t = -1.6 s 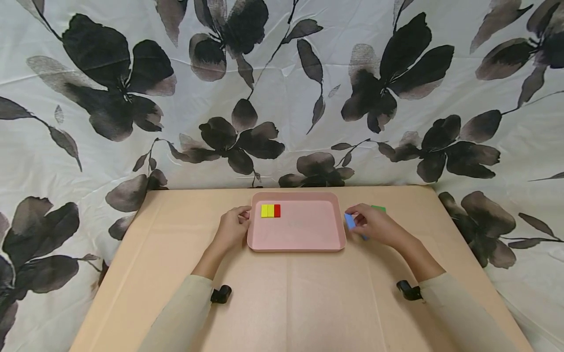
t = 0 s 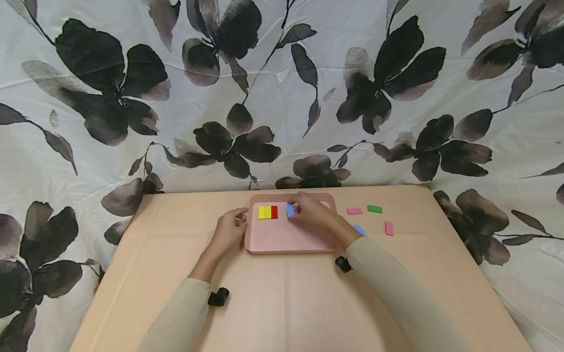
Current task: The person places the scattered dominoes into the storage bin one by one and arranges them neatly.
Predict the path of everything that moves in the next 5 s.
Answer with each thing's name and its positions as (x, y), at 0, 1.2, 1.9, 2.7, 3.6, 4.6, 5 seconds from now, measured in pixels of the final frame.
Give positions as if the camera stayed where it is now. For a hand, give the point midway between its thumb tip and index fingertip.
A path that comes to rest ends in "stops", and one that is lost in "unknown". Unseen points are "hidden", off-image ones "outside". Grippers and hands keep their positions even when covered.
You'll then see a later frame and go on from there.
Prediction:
right hand: (287, 213) (278, 215) (277, 216) (280, 214) (332, 202) (361, 233) (360, 233)

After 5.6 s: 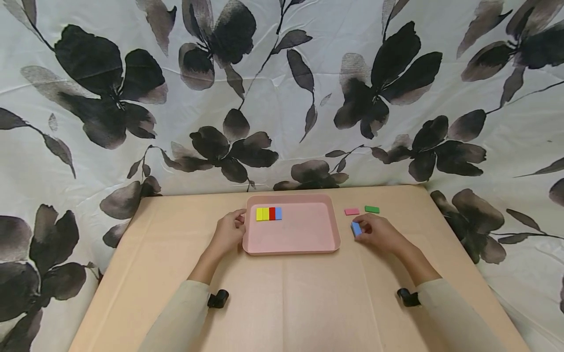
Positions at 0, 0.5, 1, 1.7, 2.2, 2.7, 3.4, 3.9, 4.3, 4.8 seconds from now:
blue domino: (356, 229) (347, 219) (330, 210) (302, 211) (291, 211) (287, 211) stops
right hand: (354, 232) (344, 220) (326, 212) (298, 212) (288, 215) (283, 213) stops

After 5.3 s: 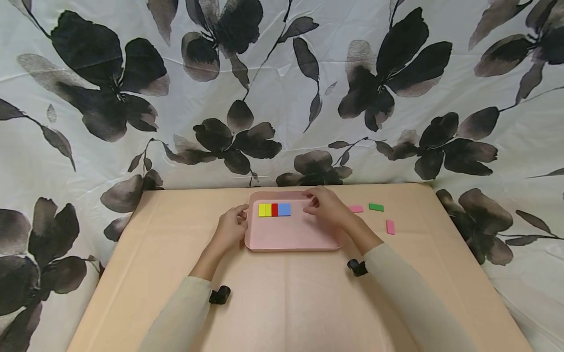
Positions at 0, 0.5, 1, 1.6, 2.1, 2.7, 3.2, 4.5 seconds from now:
pink domino: (357, 208) hidden hidden (354, 203) (354, 202) (354, 202) (345, 201) (304, 204)
right hand: (301, 203) (329, 195) (350, 200) (355, 203) (353, 204) (351, 202) (342, 201) (300, 206)

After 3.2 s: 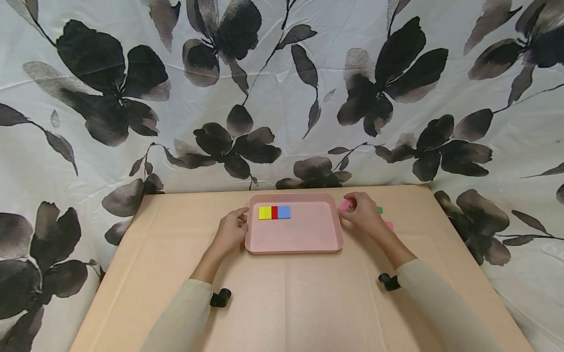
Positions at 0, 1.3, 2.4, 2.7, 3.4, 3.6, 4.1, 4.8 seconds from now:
pink domino: (345, 205) (304, 208) (294, 211) stops
right hand: (341, 206) (300, 210) (291, 213) (290, 213) (290, 214) (290, 214) (290, 213) (312, 202)

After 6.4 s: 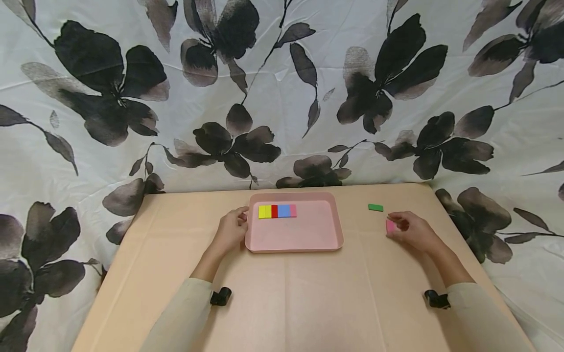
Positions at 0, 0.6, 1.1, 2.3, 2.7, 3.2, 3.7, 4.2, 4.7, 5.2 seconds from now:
pink domino: (390, 226) (390, 224) (379, 221) (320, 202) (311, 206) (304, 208) (301, 207) stops
right hand: (388, 226) (387, 226) (378, 222) (316, 204) (306, 208) (300, 210) (297, 208) (295, 209) stops

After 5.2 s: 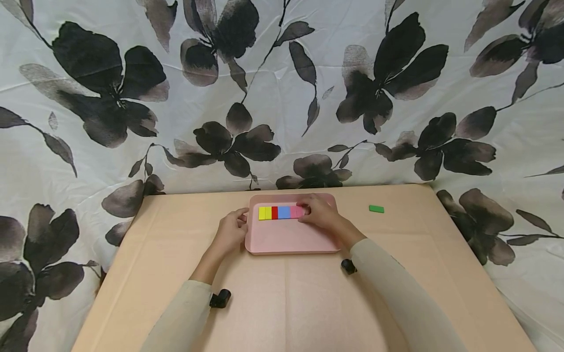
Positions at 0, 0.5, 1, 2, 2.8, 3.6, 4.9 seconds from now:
green domino: (376, 208) (376, 208) (376, 208) (376, 208) (374, 214) (360, 212) (315, 202)
right hand: (295, 213) (305, 206) (335, 197) (374, 207) (373, 216) (359, 212) (311, 204)

